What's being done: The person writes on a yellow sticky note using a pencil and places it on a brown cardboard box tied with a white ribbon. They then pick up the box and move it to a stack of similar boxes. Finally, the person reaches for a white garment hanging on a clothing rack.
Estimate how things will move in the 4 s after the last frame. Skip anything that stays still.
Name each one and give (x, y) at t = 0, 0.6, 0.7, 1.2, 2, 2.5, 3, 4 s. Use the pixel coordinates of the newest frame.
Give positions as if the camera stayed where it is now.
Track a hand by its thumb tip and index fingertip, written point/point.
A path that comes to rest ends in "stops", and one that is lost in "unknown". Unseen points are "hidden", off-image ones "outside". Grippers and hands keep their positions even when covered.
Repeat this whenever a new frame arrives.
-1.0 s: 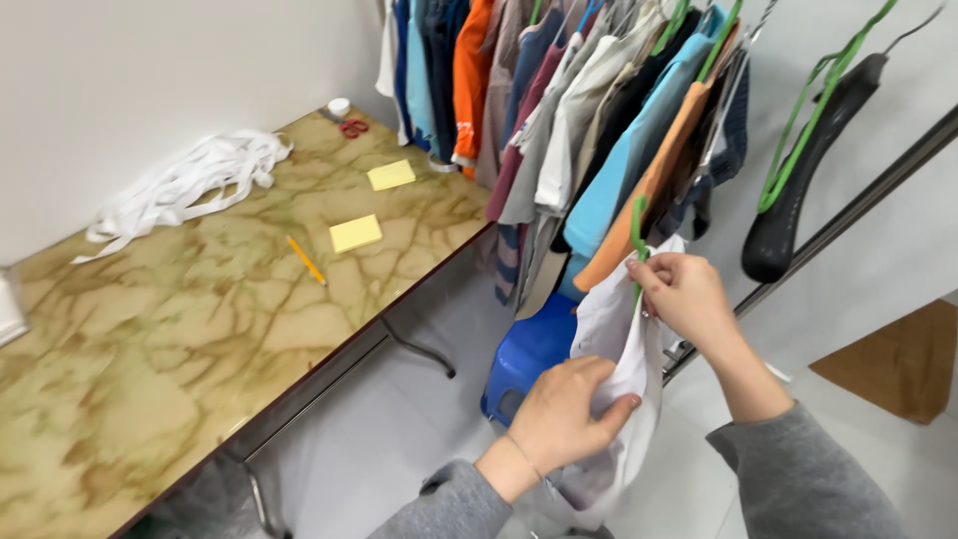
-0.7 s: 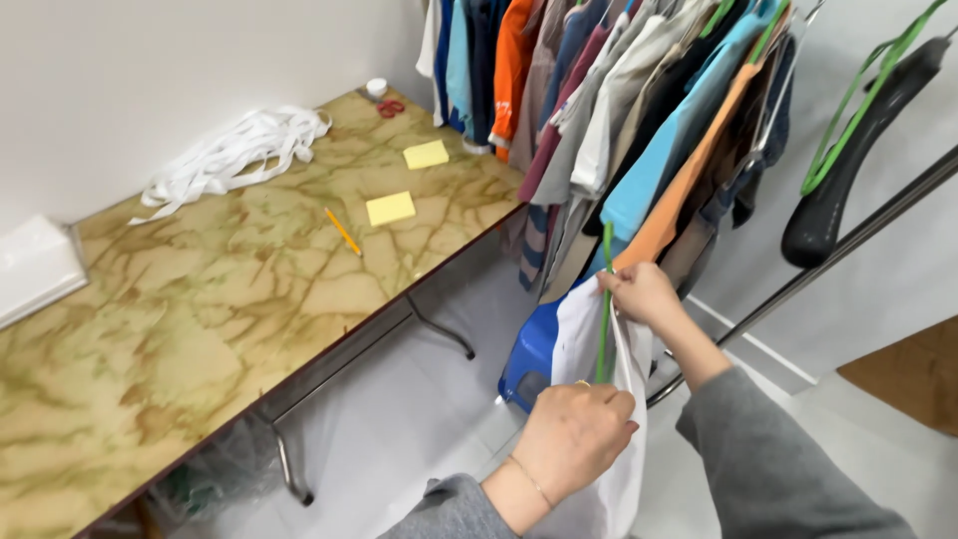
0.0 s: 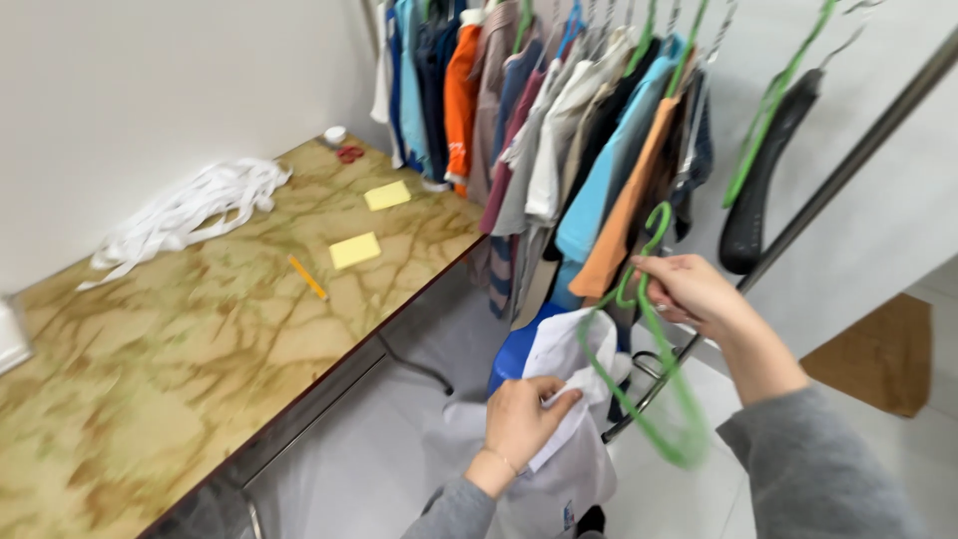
white collared shirt: (557, 431) (655, 346) (666, 315) (662, 240) (587, 345) (479, 442) outside (526, 396)
green plastic hanger: (644, 356) (772, 219) (755, 178) (741, 117) (778, 133) hidden hidden hidden
left hand: (579, 391)/(563, 406) (671, 270)/(648, 291) (679, 241)/(671, 258) (664, 166)/(662, 177) (554, 271)/(558, 282) (443, 496)/(446, 500) outside (484, 458)/(459, 423)
right hand: (631, 258)/(638, 287) (771, 106)/(767, 142) (760, 87)/(752, 116) (766, 41)/(749, 73) (599, 335)/(608, 313) (471, 371)/(441, 374) (404, 436)/(403, 453) (494, 240)/(484, 239)

